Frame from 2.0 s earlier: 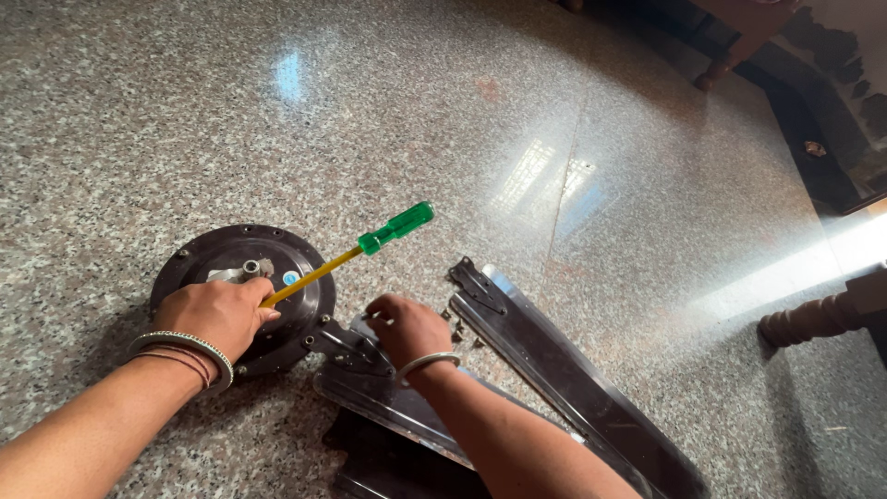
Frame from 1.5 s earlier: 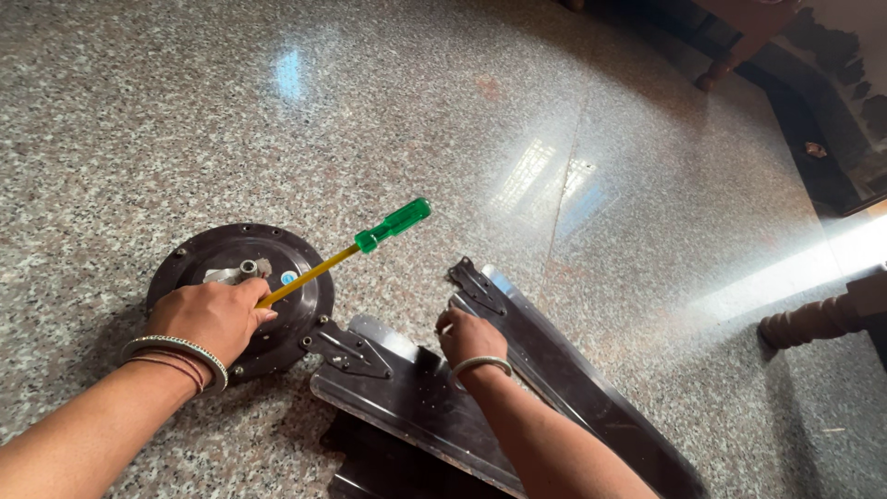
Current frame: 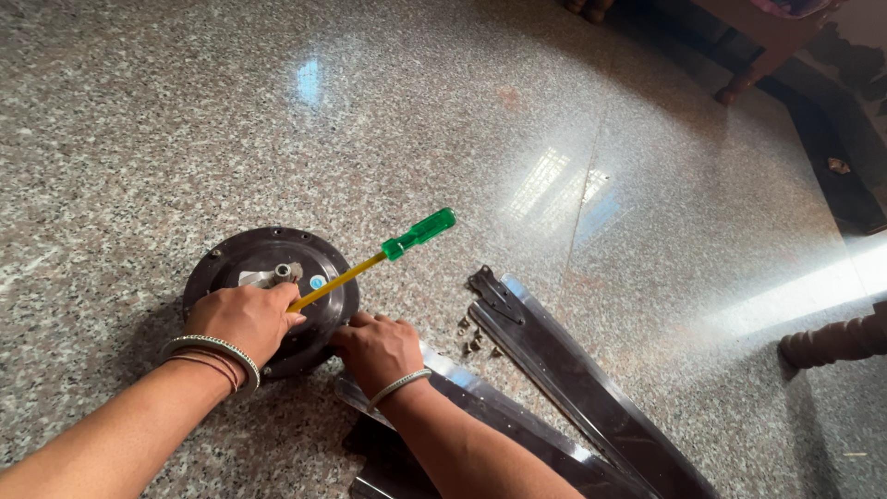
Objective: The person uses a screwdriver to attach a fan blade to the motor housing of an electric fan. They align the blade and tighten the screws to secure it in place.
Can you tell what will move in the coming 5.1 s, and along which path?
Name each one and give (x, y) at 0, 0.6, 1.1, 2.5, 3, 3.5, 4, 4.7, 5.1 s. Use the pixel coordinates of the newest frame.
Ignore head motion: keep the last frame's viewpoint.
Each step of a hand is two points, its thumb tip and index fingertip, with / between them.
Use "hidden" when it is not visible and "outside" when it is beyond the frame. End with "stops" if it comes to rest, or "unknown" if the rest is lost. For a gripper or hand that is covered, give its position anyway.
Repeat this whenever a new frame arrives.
green-handled screwdriver with yellow shaft: (370, 262) (371, 262) (371, 265) (380, 250) (425, 184) (425, 144) (402, 198) (405, 204) (427, 204)
left hand: (300, 313)/(288, 305) (300, 315)/(289, 303) (298, 313)/(286, 307) (300, 306)/(294, 297) (313, 273)/(312, 263) (306, 307)/(314, 257) (284, 312)/(295, 267) (280, 308)/(295, 266) (288, 338)/(292, 259)
right hand: (341, 349)/(332, 345) (347, 336)/(358, 335) (449, 343)/(452, 342) (335, 292)/(334, 275) (363, 219)/(358, 222) (373, 236)/(376, 221) (368, 268)/(371, 256) (371, 273)/(376, 261) (385, 209)/(377, 242)

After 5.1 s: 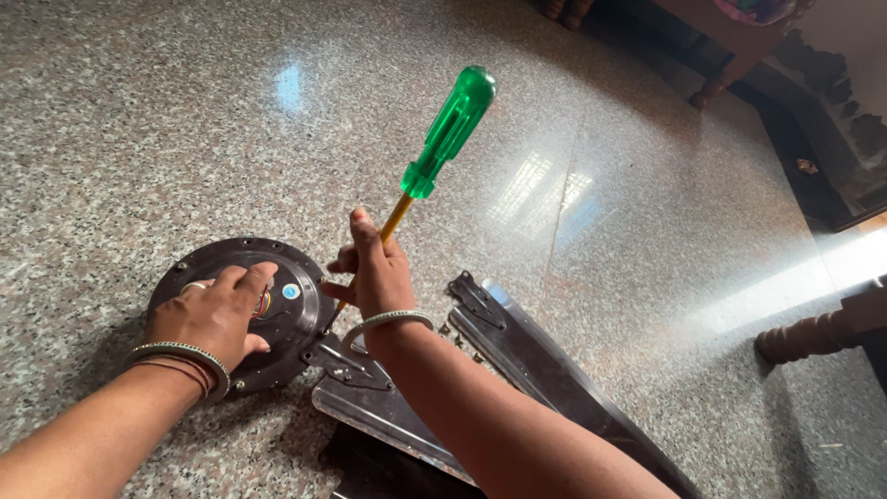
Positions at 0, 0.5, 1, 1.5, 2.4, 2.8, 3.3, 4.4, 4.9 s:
green-handled screwdriver with yellow shaft: (401, 208) (396, 229) (359, 241) (344, 255) (403, 260) (398, 262) (393, 266) (386, 232) (370, 231)
dark brown fan blade with bracket: (431, 427) (431, 427) (431, 427) (415, 443) (384, 451) stops
left hand: (262, 348)/(265, 267) (245, 353)/(265, 265) (242, 349)/(266, 269) stops
right hand: (358, 214)/(350, 247) (349, 226)/(353, 267) (317, 245)/(328, 289) (294, 281)/(312, 322) (354, 253)/(353, 297) (349, 254)/(349, 298) (347, 252)/(347, 305) (336, 235)/(340, 237) (378, 192)/(352, 219)

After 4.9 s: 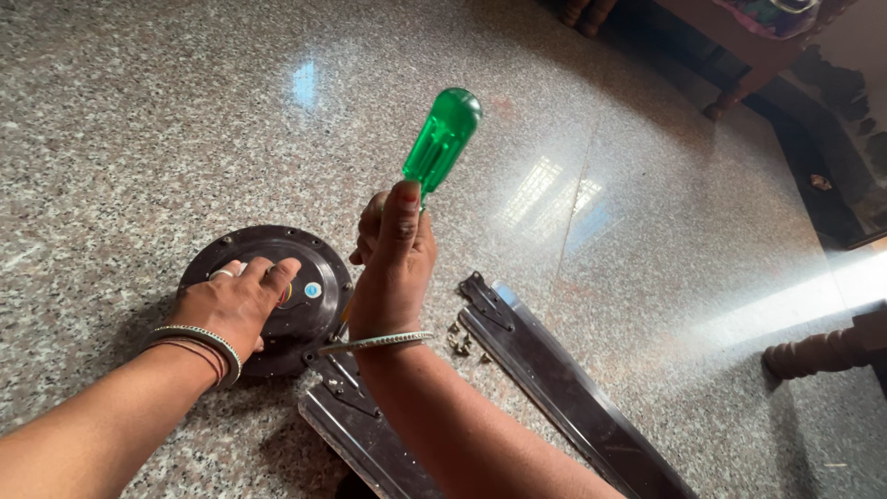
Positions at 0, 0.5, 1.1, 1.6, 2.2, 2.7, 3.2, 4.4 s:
green-handled screwdriver with yellow shaft: (395, 229) (384, 230) (384, 231) (385, 256) (420, 224) (411, 237) (404, 243) (401, 238)
right hand: (405, 190)/(376, 217) (423, 179)/(374, 199) (357, 151)/(353, 200) (353, 199)/(363, 245) (425, 140)/(427, 199) (413, 161)/(411, 213) (398, 171)/(401, 222) (392, 168)/(394, 207)

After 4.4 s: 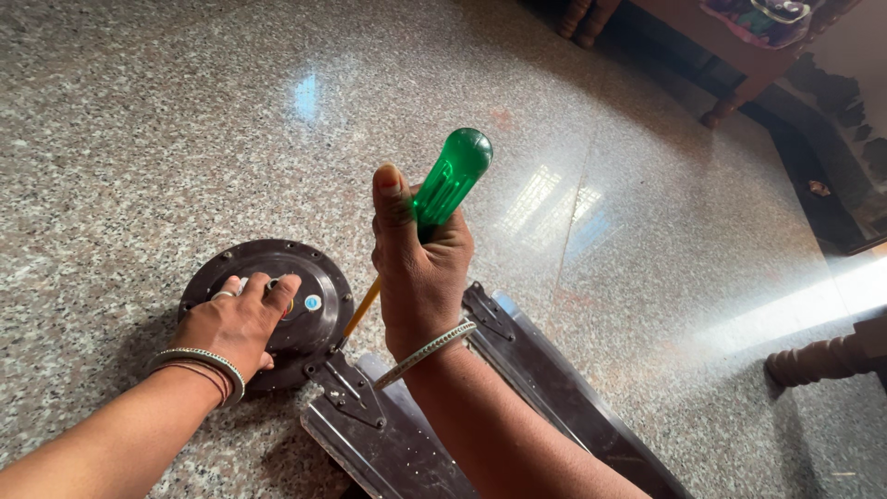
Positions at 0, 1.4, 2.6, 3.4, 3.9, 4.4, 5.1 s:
green-handled screwdriver with yellow shaft: (401, 249) (392, 253) (392, 253) (392, 253) (386, 257) (381, 272) (414, 278)
right hand: (392, 182)/(394, 219) (377, 197)/(379, 218) (379, 194)/(383, 218) (378, 195)/(380, 218) (372, 198)/(367, 236) (357, 206)/(365, 262) (412, 212)/(410, 266)

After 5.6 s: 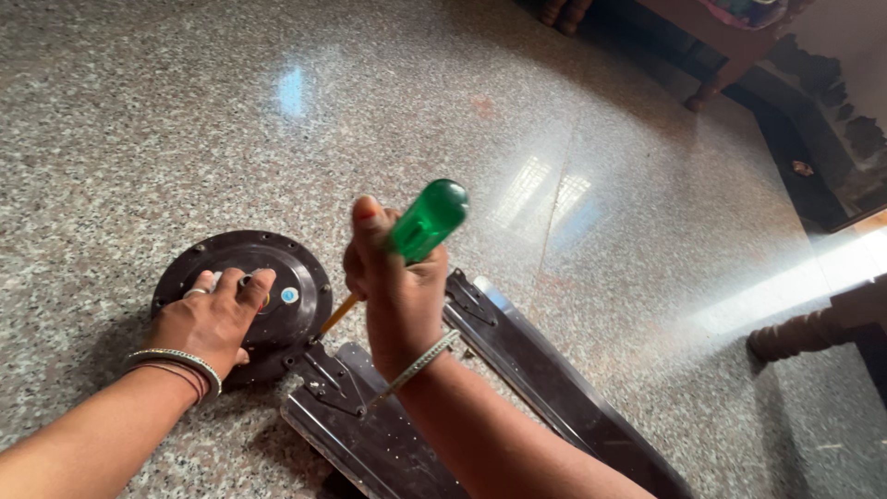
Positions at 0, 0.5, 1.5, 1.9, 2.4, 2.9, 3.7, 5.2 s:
green-handled screwdriver with yellow shaft: (374, 273) (355, 268) (385, 251) (374, 254) (356, 274) (352, 280) (356, 284) (353, 292)
left hand: (241, 355)/(266, 270) (227, 322)/(269, 289) (225, 340)/(263, 291) (223, 346)/(264, 290) (221, 338)/(265, 293) (265, 363)/(284, 284) (332, 325)/(333, 321) (345, 330)/(328, 308)
right hand: (365, 212)/(364, 267) (324, 203)/(337, 258) (382, 179)/(384, 231) (365, 184)/(368, 238) (328, 219)/(339, 267) (326, 234)/(331, 276) (331, 230)/(347, 283) (304, 266)/(339, 302)

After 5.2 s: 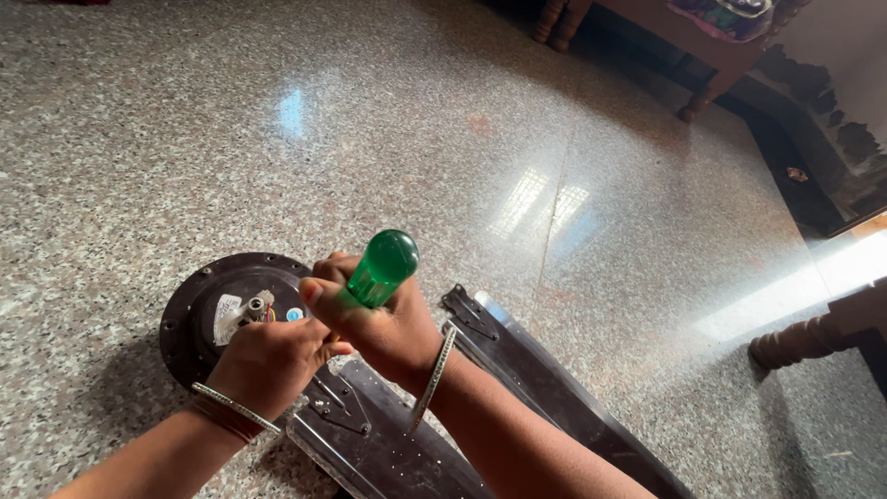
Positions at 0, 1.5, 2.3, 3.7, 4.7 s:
green-handled screwdriver with yellow shaft: (355, 312) (338, 299) (327, 302) (326, 288) (327, 280)
left hand: (347, 349)/(330, 327) (336, 350)/(318, 328) (331, 347)/(328, 320) (328, 343)/(330, 323) (321, 338)/(313, 326)
right hand: (307, 289)/(342, 323) (324, 322)/(335, 299) (318, 326)/(326, 299) (314, 321)/(321, 302) (318, 313)/(308, 291)

